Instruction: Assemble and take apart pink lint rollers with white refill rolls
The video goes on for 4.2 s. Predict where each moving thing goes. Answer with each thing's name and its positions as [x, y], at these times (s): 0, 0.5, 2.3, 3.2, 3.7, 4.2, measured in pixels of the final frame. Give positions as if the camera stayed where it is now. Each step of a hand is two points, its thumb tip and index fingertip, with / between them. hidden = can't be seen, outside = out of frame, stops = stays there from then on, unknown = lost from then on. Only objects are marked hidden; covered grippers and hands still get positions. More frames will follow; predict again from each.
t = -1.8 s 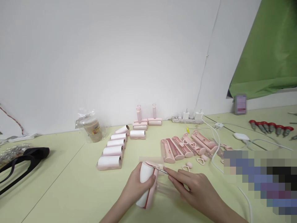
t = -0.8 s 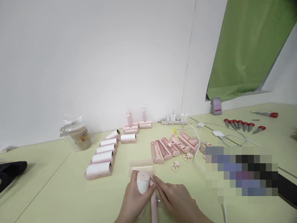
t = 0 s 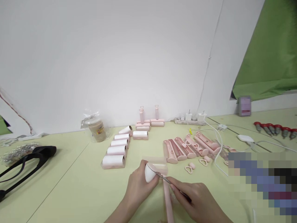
thin metal pry tool: [167, 180] [196, 142] [173, 144] [182, 144] [174, 169] [190, 173]
white refill roll: [149, 173] [173, 145] [158, 146] [141, 136] [154, 150] [156, 159]
left hand: [156, 174]/[153, 170] [181, 147]/[173, 144] [149, 136]/[151, 138] [134, 127]/[136, 128] [159, 156]/[159, 145] [156, 169]/[159, 153]
right hand: [174, 188]/[163, 179] [196, 147]/[194, 148] [170, 153]/[168, 148] [179, 143]/[180, 148] [175, 170]/[164, 167] [190, 176]/[183, 177]

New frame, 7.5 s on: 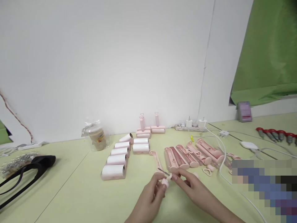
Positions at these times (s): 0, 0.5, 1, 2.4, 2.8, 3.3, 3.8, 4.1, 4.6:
thin metal pry tool: [166, 173] [182, 161] [194, 152] [169, 129] [186, 182] [189, 198] [193, 220] [182, 204] [168, 183]
translucent pink roller handle: [163, 183] [165, 164] [166, 152] hidden hidden hidden hidden hidden hidden
white refill roll: [158, 131] [158, 131] [158, 131] [161, 136] [166, 195] [163, 182] [148, 195] [145, 194] [152, 204]
pink lint roller frame: [158, 128] [158, 128] [158, 128] [162, 131] [164, 183] [165, 173] [159, 199] [154, 195] [161, 205]
translucent pink roller handle: [157, 120] [157, 120] [157, 120] [163, 122] [160, 166] [183, 162] [183, 205] [171, 195] [179, 213]
clear pink roller cover: hidden hidden hidden [159, 138] [164, 204] [157, 193] stops
right hand: [173, 178]/[171, 182] [221, 176]/[216, 201] [195, 153]/[188, 147] [165, 133]/[167, 132] [184, 192]/[171, 176] [172, 164]/[171, 162] [178, 196]/[169, 188] [191, 163]/[190, 162] [179, 186]/[172, 184]

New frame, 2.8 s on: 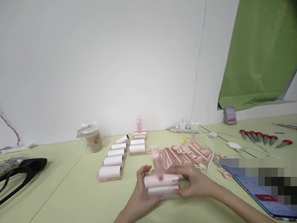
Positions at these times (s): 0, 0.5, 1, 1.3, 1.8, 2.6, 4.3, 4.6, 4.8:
thin metal pry tool: [181, 179] [183, 193] [187, 212] [177, 198] [165, 180] [186, 175] hidden hidden [186, 152]
white refill roll: [162, 191] [161, 179] [146, 192] [143, 192] [150, 199] [182, 190] [149, 152] [139, 146] [154, 174]
pink lint roller frame: [161, 180] [162, 170] [156, 194] [152, 192] [159, 200] [190, 188] [191, 205] stops
translucent pink roller handle: [158, 164] [179, 159] [179, 197] [167, 190] [174, 204] hidden hidden [207, 207] [207, 207]
clear pink roller cover: [162, 195] [156, 188] stops
left hand: [160, 198]/[147, 167] [153, 193]/[143, 170] [151, 186]/[154, 177] [150, 183]/[146, 175] [158, 197]/[155, 179] [188, 190]/[176, 174] [154, 150]/[147, 144] [146, 153]/[136, 140] [155, 181]/[160, 166]
right hand: [179, 188]/[167, 174] [169, 162]/[168, 160] [174, 191]/[166, 184] [185, 162]/[185, 160] [175, 182]/[168, 181] [197, 183]/[186, 173] [152, 169]/[147, 155] unknown

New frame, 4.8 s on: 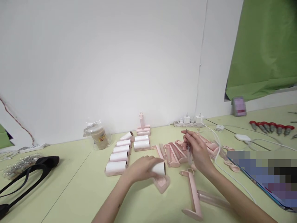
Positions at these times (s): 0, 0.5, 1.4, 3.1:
thin metal pry tool: [189, 146] [192, 151] hidden hidden
white refill roll: [157, 168] [155, 185] [141, 151] [141, 151]
translucent pink roller handle: [213, 199] [213, 199] [207, 197] [216, 163]
clear pink roller cover: [161, 183] [161, 193] [142, 156] [142, 156]
left hand: [159, 175]/[164, 160] [160, 199]/[163, 174] [165, 169]/[160, 175] unknown
right hand: [185, 135]/[182, 133] [189, 136]/[184, 136] [207, 200]/[209, 197] [210, 169]/[210, 168]

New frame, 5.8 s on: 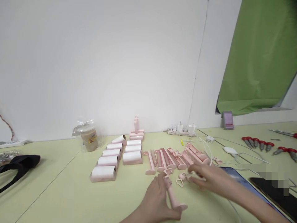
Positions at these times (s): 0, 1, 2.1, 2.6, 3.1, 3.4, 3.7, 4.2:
thin metal pry tool: hidden hidden hidden hidden hidden [182, 142] [172, 154] [178, 174]
pink lint roller frame: [173, 194] [151, 164] hidden hidden hidden hidden hidden hidden
pink lint roller frame with heart handle: [136, 134] [136, 134] [142, 129] [162, 196] [164, 200] [165, 199] [165, 199] [162, 200]
white refill roll: [136, 138] [136, 138] [142, 134] [168, 208] [169, 211] stops
clear pink roller cover: hidden hidden [141, 136] [168, 217] [169, 218] [169, 217] [169, 217] [166, 217]
pink lint roller with heart handle: [138, 131] [138, 131] [139, 125] [151, 183] [146, 186] [147, 188] [145, 188] [136, 186]
left hand: [181, 211]/[169, 175] [156, 167]/[152, 156] [157, 169]/[155, 162] [148, 206]/[138, 174] [137, 196]/[138, 176] [144, 178]/[141, 161] [150, 158]/[149, 163] [157, 218]/[144, 186]
right hand: [193, 180]/[190, 176] [174, 166]/[163, 154] [142, 119]/[144, 118] [157, 165]/[159, 162] [165, 179]/[163, 158] [185, 149]/[178, 142] [164, 155]/[160, 153] [165, 174]/[170, 177]

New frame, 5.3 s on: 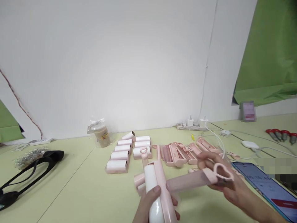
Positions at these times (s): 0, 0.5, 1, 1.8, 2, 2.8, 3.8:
thin metal pry tool: [222, 181] [210, 183] [200, 185] [203, 180] [199, 181] [174, 203] hidden
pink lint roller frame with heart handle: [165, 191] [182, 190] [195, 196] [198, 192] [197, 196] [194, 190] [194, 190]
white refill roll: [153, 193] [170, 198] [183, 200] [169, 177] [162, 188] [150, 210] [163, 174]
left hand: [156, 182]/[168, 189] [186, 206]/[177, 188] [191, 207]/[182, 192] [179, 178]/[170, 175] [167, 185]/[157, 174] [155, 208]/[150, 191] [168, 179]/[162, 167]

